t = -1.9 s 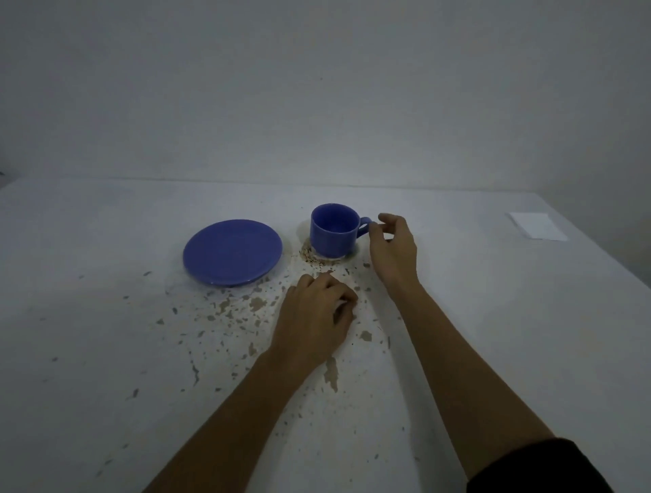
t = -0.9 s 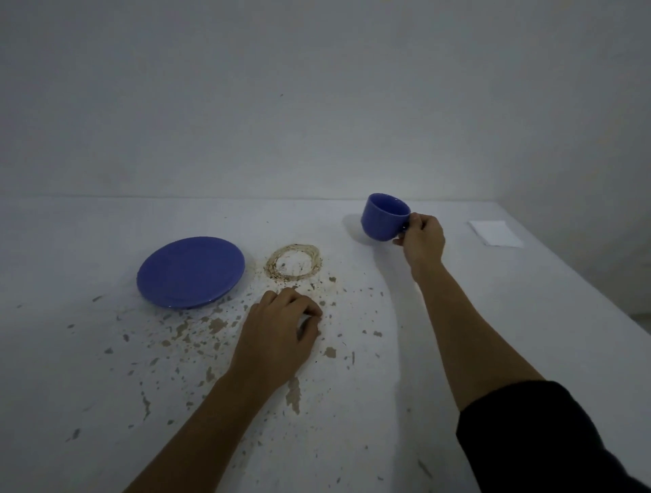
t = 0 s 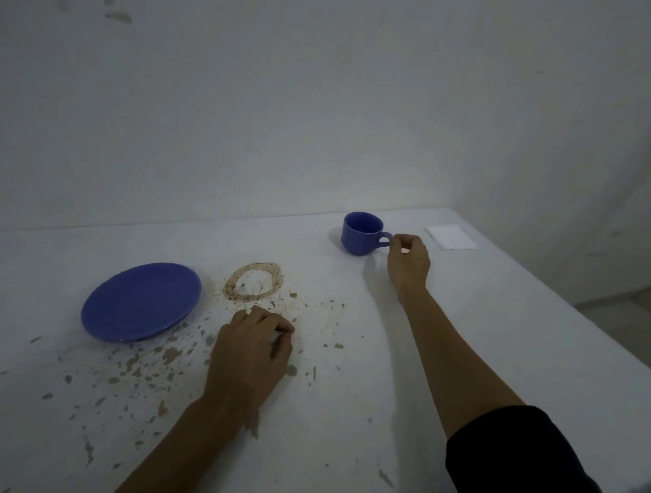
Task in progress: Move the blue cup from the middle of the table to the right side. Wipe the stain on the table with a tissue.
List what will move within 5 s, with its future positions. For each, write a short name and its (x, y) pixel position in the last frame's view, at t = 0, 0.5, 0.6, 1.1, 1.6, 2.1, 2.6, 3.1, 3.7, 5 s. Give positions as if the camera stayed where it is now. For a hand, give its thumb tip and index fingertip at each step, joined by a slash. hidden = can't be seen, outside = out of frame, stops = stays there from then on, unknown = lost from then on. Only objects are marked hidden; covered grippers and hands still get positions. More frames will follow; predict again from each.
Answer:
white tissue: (451, 237) (451, 237) (451, 237) (439, 234) (328, 256) (265, 318) (291, 258) (270, 283) (272, 290) (266, 286)
left hand: (286, 333)/(287, 325) (424, 310)/(420, 306) (419, 313)/(418, 311) (419, 310)/(417, 311) (312, 287)/(315, 279) (244, 303)/(235, 292) (254, 334)/(254, 320) stops
right hand: (396, 238)/(399, 237) (438, 260)/(445, 257) (439, 252)/(450, 247) (456, 243)/(447, 244) (342, 262)/(335, 269) (251, 305)/(271, 296) (300, 274)/(289, 251) (265, 300)/(263, 284) (273, 308)/(267, 289) (275, 308)/(260, 295)

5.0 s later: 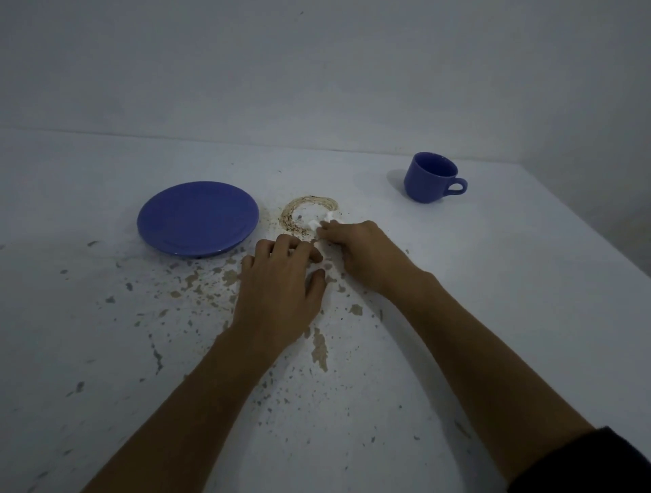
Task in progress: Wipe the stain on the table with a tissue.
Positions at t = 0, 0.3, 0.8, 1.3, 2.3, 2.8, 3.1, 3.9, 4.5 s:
white tissue: (325, 222) (321, 204) (310, 205) (313, 209) (324, 204) (322, 204) (313, 200) (301, 204) (328, 176)
right hand: (337, 244)/(321, 229) (337, 226)/(319, 215) (326, 229)/(309, 215) (330, 234)/(312, 219) (339, 215)/(326, 204) (341, 215)/(321, 203) (329, 206)/(315, 195) (316, 199)/(297, 193) (350, 186)/(334, 172)

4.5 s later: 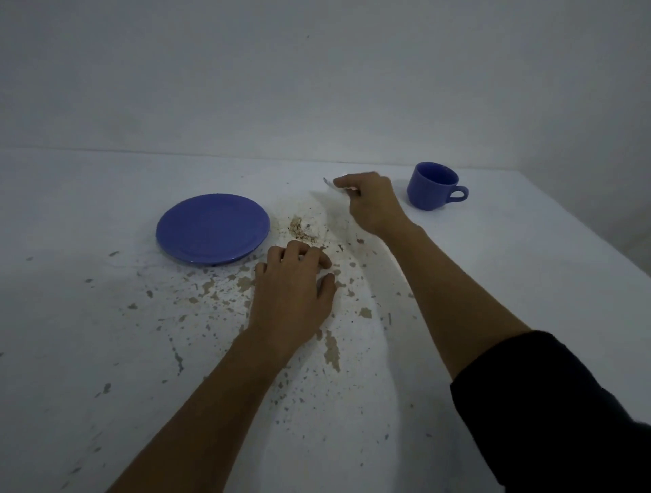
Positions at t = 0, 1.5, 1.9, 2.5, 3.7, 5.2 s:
white tissue: (335, 186) (384, 216) (361, 221) (312, 235) (320, 218) (317, 229)
left hand: (330, 270)/(325, 260) (328, 277)/(325, 264) (325, 277)/(323, 264) (301, 270)/(299, 259) (305, 285)/(303, 269) (307, 282)/(304, 266)
right hand: (356, 195)/(340, 182) (381, 234)/(378, 219) (371, 244)/(359, 225) (318, 261)/(305, 246) (329, 241)/(312, 227) (329, 232)/(322, 220)

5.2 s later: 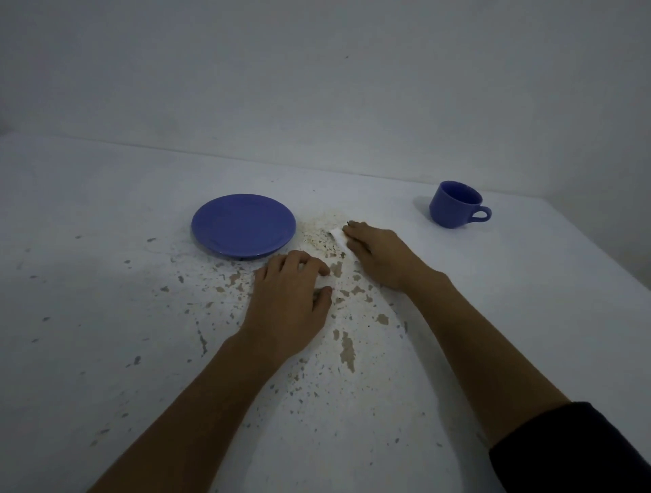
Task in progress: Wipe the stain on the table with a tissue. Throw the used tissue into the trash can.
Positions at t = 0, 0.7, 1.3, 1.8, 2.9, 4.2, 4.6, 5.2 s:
white tissue: (340, 236) (307, 236) (307, 244) (333, 220) (347, 253) (506, 365) outside outside
left hand: (328, 283)/(326, 269) (328, 284)/(324, 267) (328, 286)/(324, 272) (329, 283)/(327, 271) (331, 286)/(328, 271) (425, 366)/(436, 363) outside outside
right hand: (352, 239)/(345, 228) (319, 245)/(307, 228) (326, 262)/(307, 238) (344, 227)/(330, 223) (359, 262)/(347, 252) (463, 318)/(458, 309) outside outside

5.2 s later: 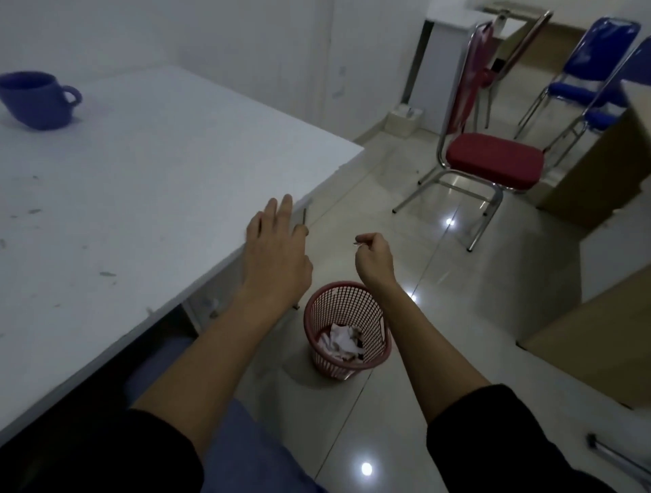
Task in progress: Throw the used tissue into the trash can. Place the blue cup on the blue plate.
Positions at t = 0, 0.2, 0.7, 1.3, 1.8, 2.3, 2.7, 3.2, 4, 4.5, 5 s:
blue cup: (36, 100) (36, 100) (36, 100) (36, 100) (36, 100) (36, 100) (36, 100) (36, 100) (36, 100) (33, 97) outside
white tissue: (359, 244) (339, 337) (339, 337) hidden hidden hidden hidden hidden hidden hidden hidden
left hand: (302, 256)/(300, 231) (300, 259)/(298, 237) (298, 230)/(298, 220) outside outside outside outside outside outside outside outside
right hand: (366, 248)/(355, 238) (364, 262)/(360, 252) (322, 216)/(317, 223) outside outside outside outside outside outside (52, 87)/(66, 84) (4, 86)/(10, 83)

